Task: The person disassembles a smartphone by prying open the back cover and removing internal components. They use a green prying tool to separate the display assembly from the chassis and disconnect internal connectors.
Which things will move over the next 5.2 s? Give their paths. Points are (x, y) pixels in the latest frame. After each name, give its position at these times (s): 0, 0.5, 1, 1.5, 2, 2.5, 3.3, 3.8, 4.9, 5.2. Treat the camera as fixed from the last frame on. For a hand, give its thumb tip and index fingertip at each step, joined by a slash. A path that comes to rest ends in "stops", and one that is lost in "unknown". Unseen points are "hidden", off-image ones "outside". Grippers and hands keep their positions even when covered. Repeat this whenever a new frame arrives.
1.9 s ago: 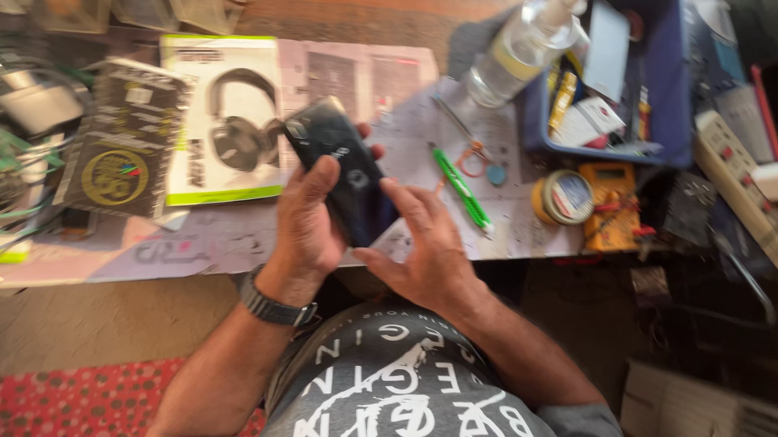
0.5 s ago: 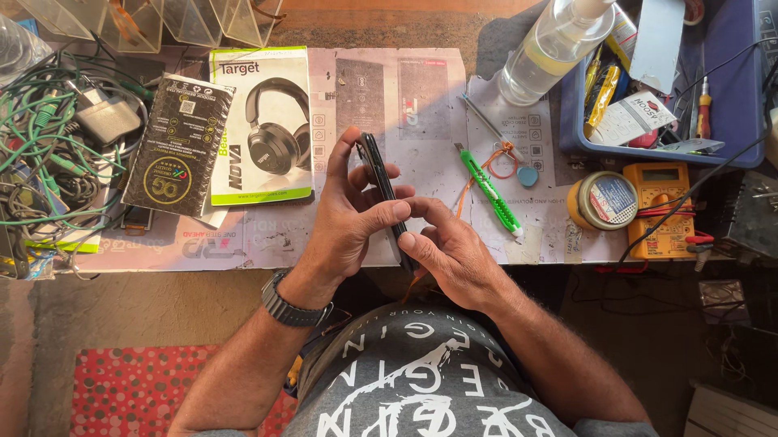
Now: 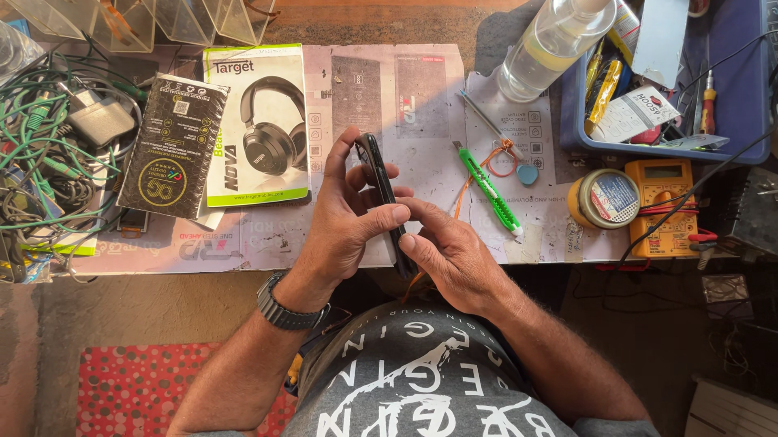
smartphone body with exposed battery: (388, 204) (382, 202) (403, 196) (408, 232) (407, 246) (399, 258) (384, 270) (389, 269) (389, 240) (391, 237)
dark Vivo phone back cover: (381, 203) (377, 202) (374, 211) (374, 246) (373, 260) (367, 270) (354, 282) (353, 277) (360, 250) (363, 250)
left hand: (401, 213)/(356, 132) (395, 211)/(349, 128) (388, 219)/(348, 130) (403, 257)/(344, 166) (404, 271)/(342, 180) (395, 288)/(334, 194) (370, 295)/(330, 201) (357, 284)/(338, 199) (371, 256)/(340, 178) (377, 260)/(340, 176)
right hand: (404, 241)/(395, 204) (406, 244)/(397, 192) (436, 227)/(410, 193) (445, 258)/(402, 231) (441, 266)/(400, 247) (437, 276)/(392, 261) (431, 289)/(393, 265) (435, 294)/(396, 265) (423, 256)/(387, 231) (420, 268)/(399, 235)

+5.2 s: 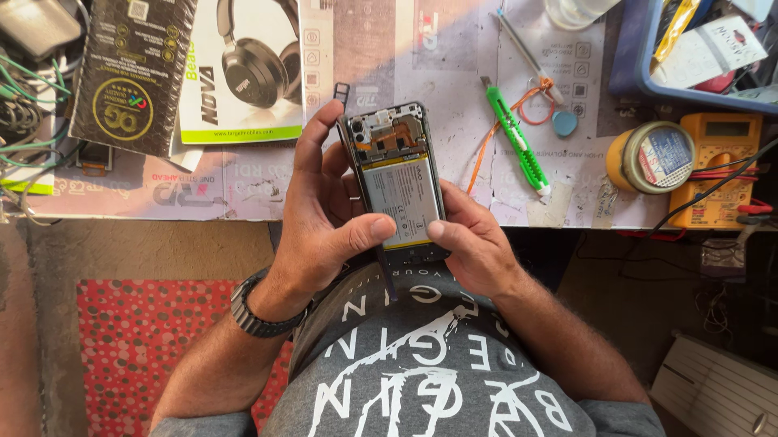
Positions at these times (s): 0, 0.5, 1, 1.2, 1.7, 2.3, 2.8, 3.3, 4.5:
smartphone body with exposed battery: (399, 183) (403, 182) (435, 187) (421, 182) (398, 179) (372, 176) (374, 194) (386, 174) (399, 140)
dark Vivo phone back cover: (366, 206) (368, 211) (391, 198) (376, 199) (366, 156) (413, 151) (437, 158) (425, 147) (429, 97)
left hand: (385, 223)/(337, 103) (395, 231)/(333, 104) (349, 184)/(328, 90) (292, 151)/(389, 116) (284, 114)/(373, 81) (263, 134)/(387, 111) (264, 149)/(380, 133) (324, 117)/(391, 110) (395, 52)/(400, 47)
right hand: (433, 224)/(409, 180) (413, 214)/(405, 182) (407, 219)/(402, 183) (398, 216)/(393, 171) (384, 216)/(405, 135) (444, 205)/(421, 143) (481, 206)/(441, 154) (427, 219)/(454, 126) (413, 159)/(461, 88)

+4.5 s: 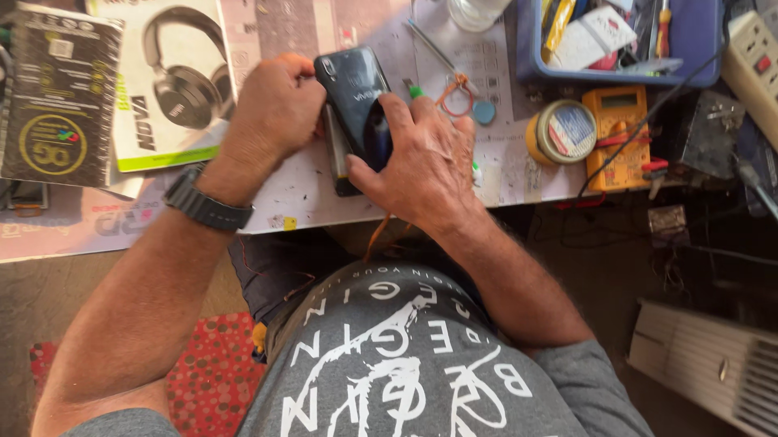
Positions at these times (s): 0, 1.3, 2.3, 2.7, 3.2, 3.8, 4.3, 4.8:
smartphone body with exposed battery: (342, 152) (349, 123) stops
dark Vivo phone back cover: (361, 109) (337, 109) (319, 122) stops
left hand: (324, 72)/(330, 68) (367, 98)/(324, 58) (338, 116)/(336, 68) (329, 112)/(338, 71) (326, 116)/(334, 72) (327, 115)/(335, 69) (337, 122)/(330, 57) (338, 116)/(329, 58)
right hand: (355, 166)/(389, 98) (341, 196)/(368, 128) (357, 207)/(365, 170) (355, 212)/(361, 169) (354, 215)/(361, 172) (354, 212)/(361, 173) (378, 166)/(389, 136) (435, 156)/(440, 136)

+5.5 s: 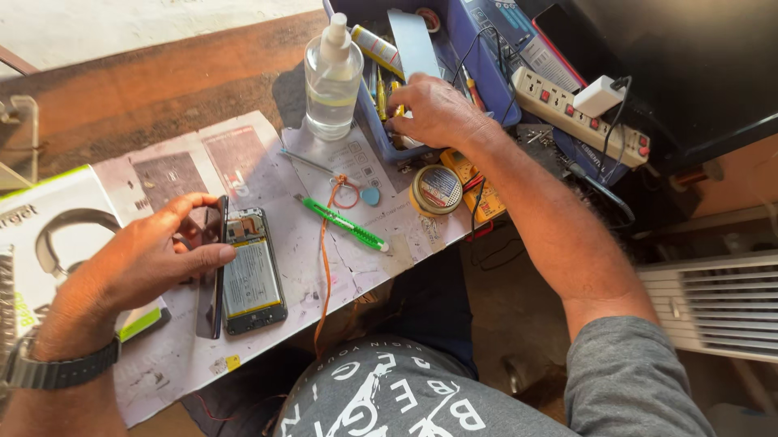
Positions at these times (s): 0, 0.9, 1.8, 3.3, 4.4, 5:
dark Vivo phone back cover: (213, 267) (191, 271) (177, 259) (167, 275) (181, 275) (197, 277)
yellow and white glue tube: (378, 50) hidden (382, 19) (408, 79) stops
shiny blue rectangular sheet: (415, 45) hidden outside (440, 63) (424, 48) (424, 48)
left hand: (233, 254)/(217, 206) (212, 260)/(220, 202) (190, 268)/(193, 206) (183, 279)/(177, 218) (189, 290)/(186, 221) (228, 262)/(216, 202)
right hand: (390, 126)/(391, 112) (387, 162)/(386, 154) (395, 53)/(403, 22) (439, 46)/(451, 21) (484, 94)/(477, 84) (492, 133)/(482, 126)

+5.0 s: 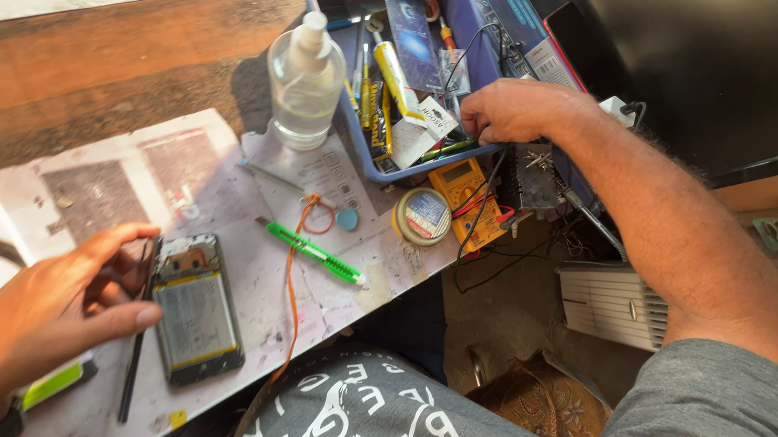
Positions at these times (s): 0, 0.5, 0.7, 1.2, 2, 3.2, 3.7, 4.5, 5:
dark Vivo phone back cover: (140, 328) (160, 310) (153, 304) (156, 306) (159, 334) (192, 307) (194, 303) (190, 310) (188, 310)
yellow-green precision screwdriver: (449, 149) (458, 140) (462, 138) (457, 140) (419, 164) (201, 244) (204, 225) (158, 260) (168, 258)
left hand: (179, 308)/(163, 229) (184, 291)/(173, 224) (177, 285)/(179, 220) (183, 283)/(172, 226) (186, 310)/(173, 250) (206, 299)/(188, 239) (201, 298)/(194, 235) (194, 306)/(190, 234) (193, 306)/(187, 234)
right hand: (487, 142)/(476, 133) (494, 144)/(468, 129) (489, 147)/(465, 131) (469, 137)/(459, 127) (428, 205)/(404, 138) (260, 245)/(261, 198) (263, 224)/(278, 179) (228, 258)/(216, 219) (231, 253)/(223, 217)

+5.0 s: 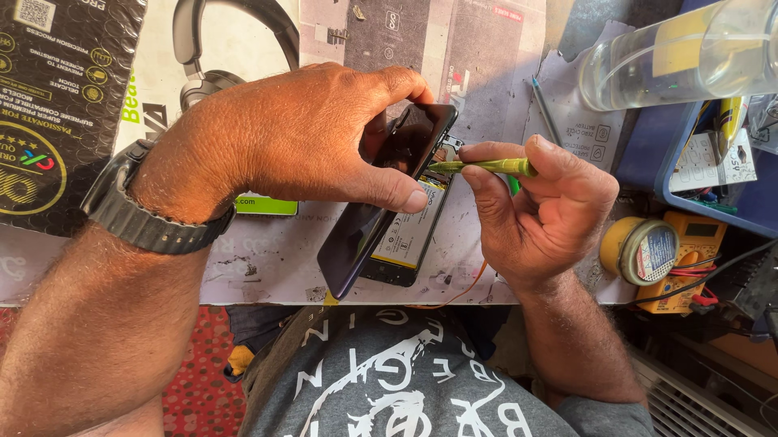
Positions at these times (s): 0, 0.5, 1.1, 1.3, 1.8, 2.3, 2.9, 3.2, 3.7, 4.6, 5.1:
yellow-green precision screwdriver: (486, 166) (456, 179) (450, 173) (450, 180) (446, 177) (447, 182) (446, 182) (452, 181) (446, 184) (458, 191) (453, 181)
right hand: (474, 174)/(540, 146) (455, 191)/(489, 168) (458, 183)/(477, 164) (449, 195)/(472, 175) (457, 194)/(467, 170) (450, 195)/(463, 178) (455, 192)/(469, 176) (465, 192)/(477, 175) (463, 198)/(473, 184) (455, 197)/(469, 173) (463, 185)/(480, 166)

